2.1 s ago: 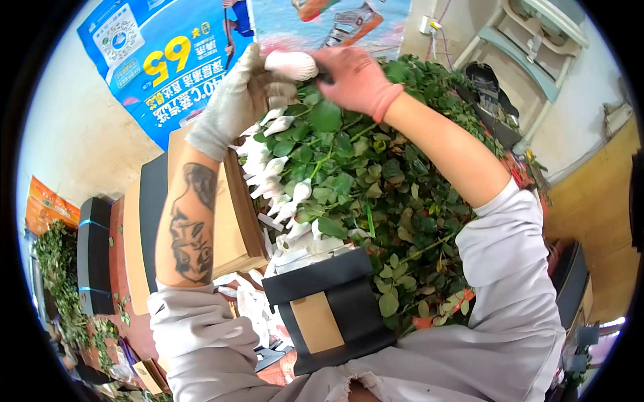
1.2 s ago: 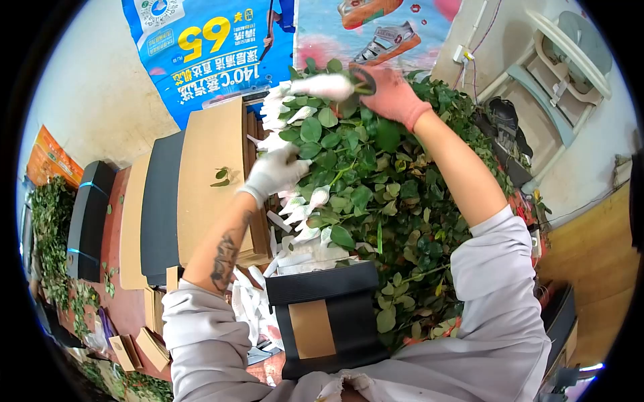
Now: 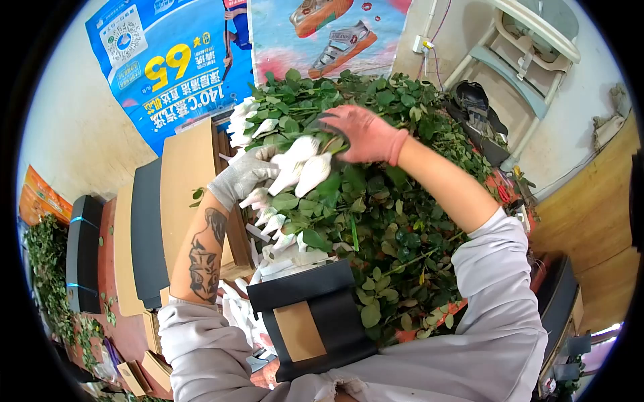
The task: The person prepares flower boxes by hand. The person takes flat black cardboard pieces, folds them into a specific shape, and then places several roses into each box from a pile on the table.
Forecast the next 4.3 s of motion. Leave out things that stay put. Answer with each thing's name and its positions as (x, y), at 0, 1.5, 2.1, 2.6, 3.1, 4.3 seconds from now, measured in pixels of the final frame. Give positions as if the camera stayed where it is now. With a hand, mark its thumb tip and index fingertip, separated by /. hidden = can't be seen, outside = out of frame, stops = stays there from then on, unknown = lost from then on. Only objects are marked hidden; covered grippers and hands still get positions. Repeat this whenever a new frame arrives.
bunch of pink roses: (310, 164) (325, 306) (312, 323) (307, 329) stops
left hand: (284, 172)/(294, 158) (311, 391)/(307, 366) (290, 360)/(286, 346) (286, 354)/(289, 340) (277, 344)/(277, 333) (286, 369)/(277, 364)
right hand: (337, 148)/(321, 113) (356, 332)/(334, 309) (343, 347)/(328, 330) (333, 345)/(319, 331) (322, 345)/(315, 335) (325, 356)/(322, 345)

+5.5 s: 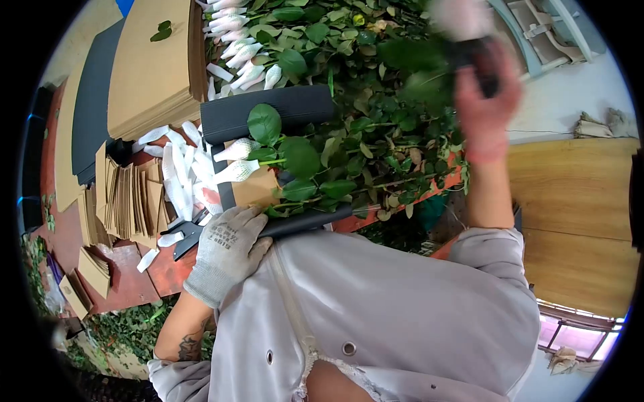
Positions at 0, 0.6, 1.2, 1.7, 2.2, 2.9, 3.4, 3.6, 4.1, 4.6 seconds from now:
bunch of pink roses: (277, 171) (277, 171) (258, 174) (242, 185) (249, 175) (248, 189) (248, 183) (254, 182) (251, 192) (250, 190)
left hand: (268, 243)/(262, 218) (265, 243)/(259, 220) (261, 235)/(254, 212) (210, 203)/(206, 197) (273, 239)/(259, 204) (227, 185)/(229, 178) (256, 209)/(246, 179) (260, 212)/(249, 182) (246, 194)/(242, 179) (220, 167)/(215, 167)
right hand: (459, 61)/(474, 36) (310, 184)/(300, 163) (287, 193)/(272, 184) (285, 194)/(275, 187) (275, 194)/(266, 174) (277, 180)/(263, 170) (277, 187)/(261, 170) (272, 167)/(263, 143) (265, 167)/(255, 148) (266, 170)/(258, 147)

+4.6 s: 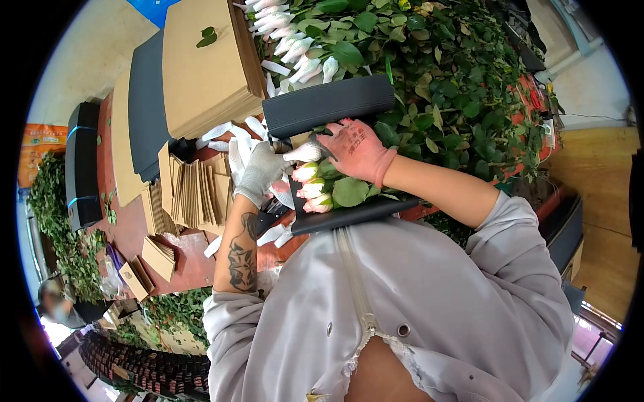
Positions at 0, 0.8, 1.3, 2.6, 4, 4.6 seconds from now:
left hand: (287, 158)/(282, 158) (289, 180)/(284, 171) (290, 181)/(288, 176) (322, 205)/(315, 192) (332, 197)/(327, 175) (325, 179)/(316, 150)
right hand: (332, 160)/(323, 138) (333, 148)/(322, 138) (336, 153)/(326, 138) (337, 155)/(324, 140) (337, 151)/(327, 143) (365, 42)/(361, 27)

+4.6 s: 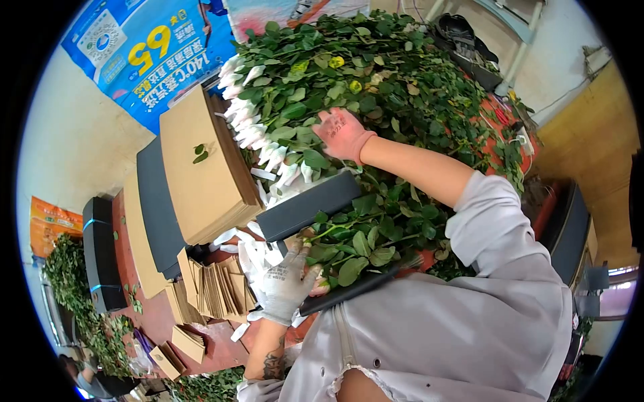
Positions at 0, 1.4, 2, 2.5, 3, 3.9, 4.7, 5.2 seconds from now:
single pink rose with leafy stem: hidden (272, 47) outside (239, 219) (283, 211) hidden (316, 229) (315, 230)
white mesh bud sleeve: hidden (232, 61) outside (188, 267) (170, 322) hidden hidden hidden
left hand: (316, 269)/(305, 248) (276, 280)/(269, 268) (242, 298)/(177, 197) (175, 268)/(178, 239) (155, 333)/(149, 292) (305, 288)/(297, 258) (336, 283)/(316, 259) (333, 282)/(314, 257)
right hand: (326, 143)/(319, 130) (291, 41)/(289, 36) (371, 2)/outside (290, 136)/(265, 92) (291, 225)/(255, 213) unknown

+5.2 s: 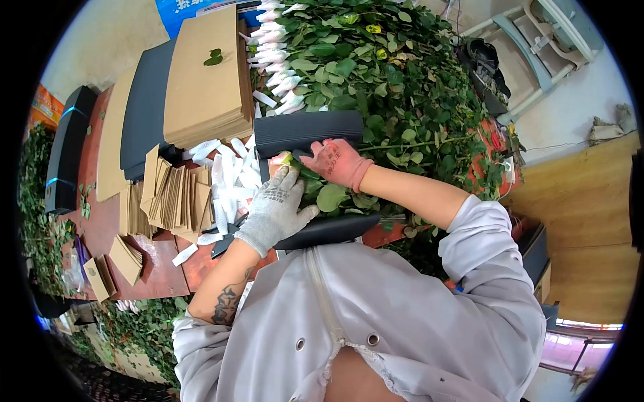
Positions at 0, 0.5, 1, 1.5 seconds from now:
bunch of pink roses: (312, 191) (312, 191) (292, 196) (294, 196)
left hand: (312, 209)/(298, 180) (254, 189)/(256, 189) (274, 193)/(268, 197) (276, 199)/(269, 197)
right hand: (318, 164)/(304, 158) (334, 177)/(322, 158) (314, 216)/(311, 201) (321, 220)/(309, 202)

